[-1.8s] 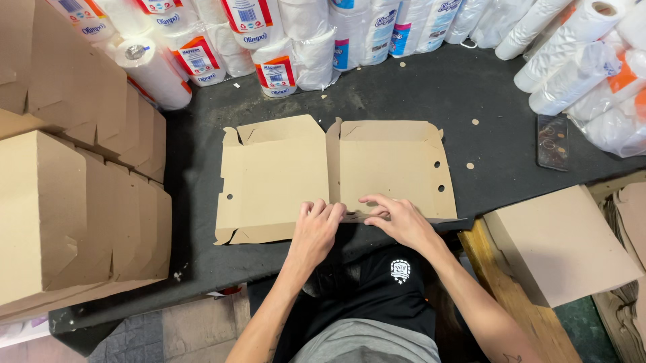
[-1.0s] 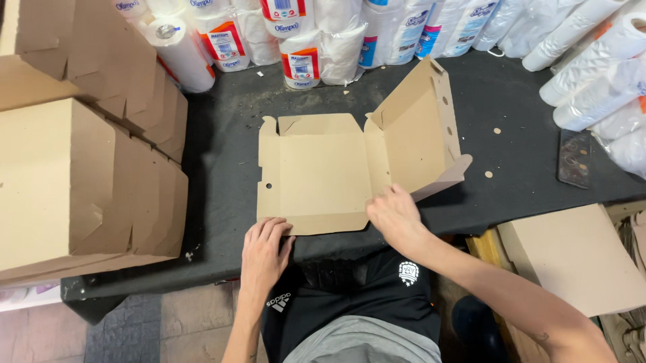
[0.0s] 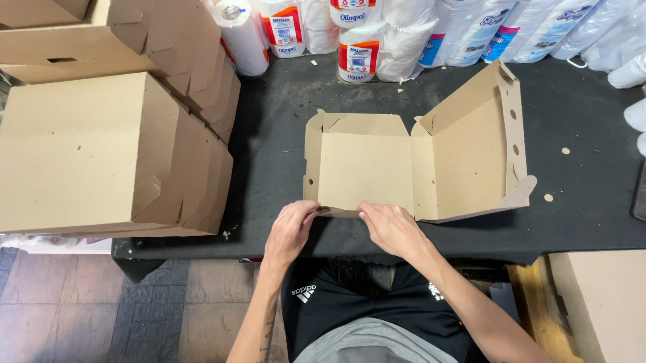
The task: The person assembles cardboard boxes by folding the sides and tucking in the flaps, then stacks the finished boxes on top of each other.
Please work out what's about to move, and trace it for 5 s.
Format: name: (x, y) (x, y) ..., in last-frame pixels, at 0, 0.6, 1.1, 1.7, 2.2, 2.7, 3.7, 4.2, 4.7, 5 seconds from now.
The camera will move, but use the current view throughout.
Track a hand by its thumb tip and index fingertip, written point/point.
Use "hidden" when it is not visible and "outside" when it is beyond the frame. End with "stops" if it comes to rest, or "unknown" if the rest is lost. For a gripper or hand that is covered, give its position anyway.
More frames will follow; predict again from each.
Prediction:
brown cardboard pizza box: (419, 161) (420, 162) (432, 179) (431, 171) (402, 167) (425, 167) (410, 164) (402, 162) (394, 145) (384, 143)
left hand: (315, 213)/(320, 207) (324, 215)/(331, 207) (348, 205)/(362, 203) (421, 242)/(415, 222) (430, 236)/(418, 224) (392, 238)/(422, 218) (363, 211)/(368, 205) (360, 211)/(365, 205) (328, 240)/(331, 236) (367, 255)/(378, 249)
right hand: (366, 216)/(364, 219) (378, 225)/(363, 227) (472, 242)/(456, 246) (463, 302)/(475, 280) (503, 260)/(498, 254) (509, 251)/(504, 241) (397, 214)/(399, 213) (391, 211)/(391, 211) (402, 201)/(405, 199) (412, 203)/(409, 189)

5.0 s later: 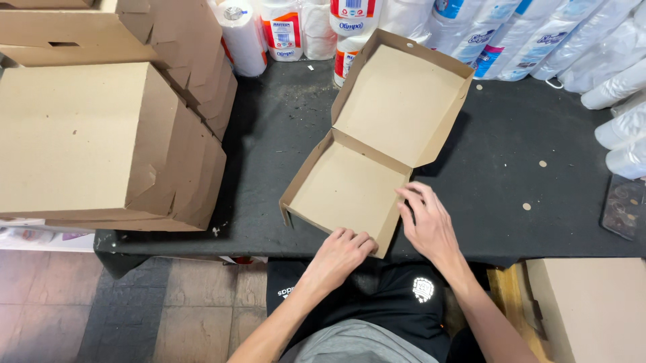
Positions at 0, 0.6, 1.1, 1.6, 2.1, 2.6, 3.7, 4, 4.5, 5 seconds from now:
brown cardboard pizza box: (376, 146) (376, 146) (377, 145) (377, 143) (378, 143) (378, 142) (366, 193) (332, 207) outside (22, 128)
left hand: (355, 255)/(366, 249) (338, 235)/(342, 222) (274, 224)/(292, 202) (314, 227)/(317, 226) (317, 227)/(318, 217) (316, 221)/(315, 200) (316, 227)/(311, 208) (300, 258)/(269, 233) outside (66, 158)/(53, 126)
right hand: (400, 205)/(398, 191) (379, 255)/(376, 248) (375, 255)/(374, 246) (391, 253)/(387, 241) (397, 229)/(400, 220) (423, 167)/(431, 150) (408, 237)/(412, 206) (379, 255)/(383, 216) (377, 240)/(371, 228) (374, 240)/(371, 237)

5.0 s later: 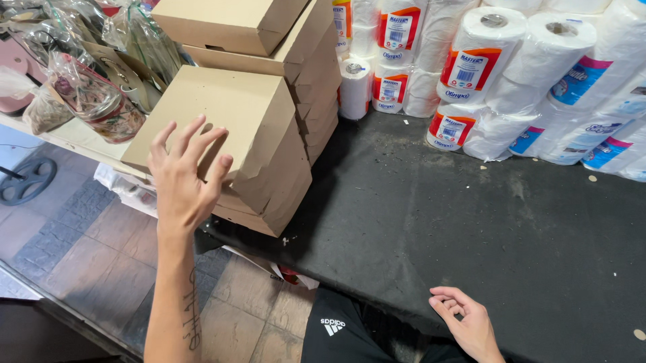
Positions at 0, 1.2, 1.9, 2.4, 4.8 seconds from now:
left hand: (227, 154)/(223, 130) (237, 244)/(236, 229) (219, 230)/(210, 205) (227, 238)/(221, 219) (278, 241)/(269, 243)
right hand: (432, 301)/(429, 297) (469, 324)/(469, 317) (467, 323)/(467, 316) (470, 326)/(468, 318) outside

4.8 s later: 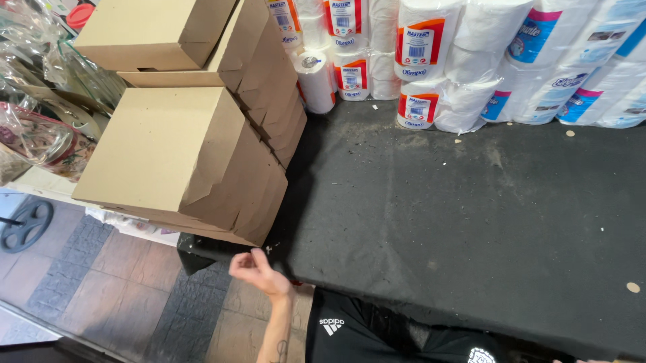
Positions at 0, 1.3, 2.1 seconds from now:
left hand: (256, 253)/(248, 257) (208, 117)/(199, 92) (204, 117)/(195, 94)
right hand: (547, 342)/(559, 351) (497, 275)/(505, 264) (499, 274)/(497, 271)

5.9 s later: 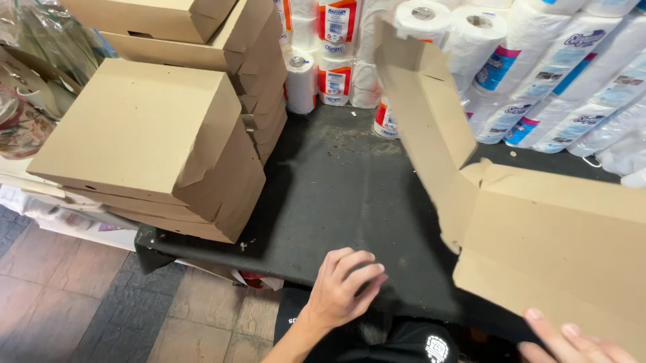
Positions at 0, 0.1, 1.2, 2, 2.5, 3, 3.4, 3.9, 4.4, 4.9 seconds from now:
brown cardboard pizza box: (495, 207) (464, 196) (396, 232) (408, 231) (411, 229) (430, 226) (426, 220) (425, 220) (430, 218) (423, 237)
left hand: (380, 273)/(380, 267) (380, 274)/(385, 271) (379, 281)/(390, 279) (395, 272)/(398, 271) (396, 275)/(394, 267) (326, 288)/(329, 264) (305, 263)/(313, 261) (326, 258)/(325, 258) (336, 263)/(334, 258) (353, 254)/(374, 249)
right hand: (526, 342)/(506, 334) (514, 338)/(494, 328) (421, 292)/(420, 285) (416, 285)/(414, 276) (423, 281)/(417, 283) (410, 298)/(393, 273) (376, 277)/(360, 267) (348, 260)/(347, 266) (356, 269)/(349, 263) (457, 325)/(438, 342)

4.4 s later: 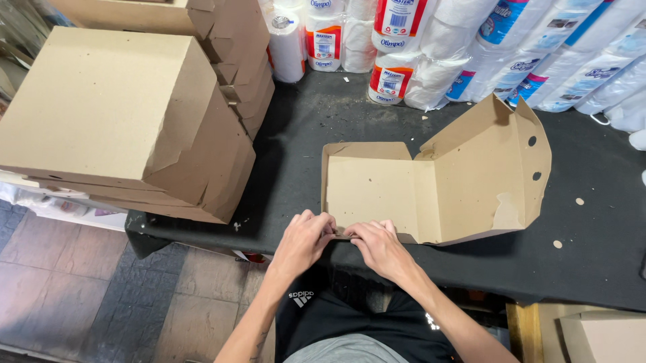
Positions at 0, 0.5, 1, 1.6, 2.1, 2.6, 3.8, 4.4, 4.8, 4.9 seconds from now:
brown cardboard pizza box: (429, 187) (422, 207) (421, 187) (376, 177) (374, 177) (390, 189) (385, 185) (389, 181) (381, 159) (379, 157)
left hand: (333, 238)/(330, 233) (350, 227)/(372, 221) (396, 251)/(393, 236) (403, 241)/(396, 232) (392, 245)/(393, 232) (356, 232)/(350, 235) (352, 235)/(349, 233) (297, 263)/(317, 251) (374, 272)/(398, 268) (391, 266)/(403, 260)
right hand: (354, 242)/(346, 237) (457, 292)/(438, 310) (467, 283)/(458, 264) (475, 265)/(471, 257) (464, 253)/(460, 244) (427, 244)/(427, 230) (372, 230)/(367, 220) (427, 211)/(441, 212) (416, 231)/(420, 209) (408, 265)/(410, 238)

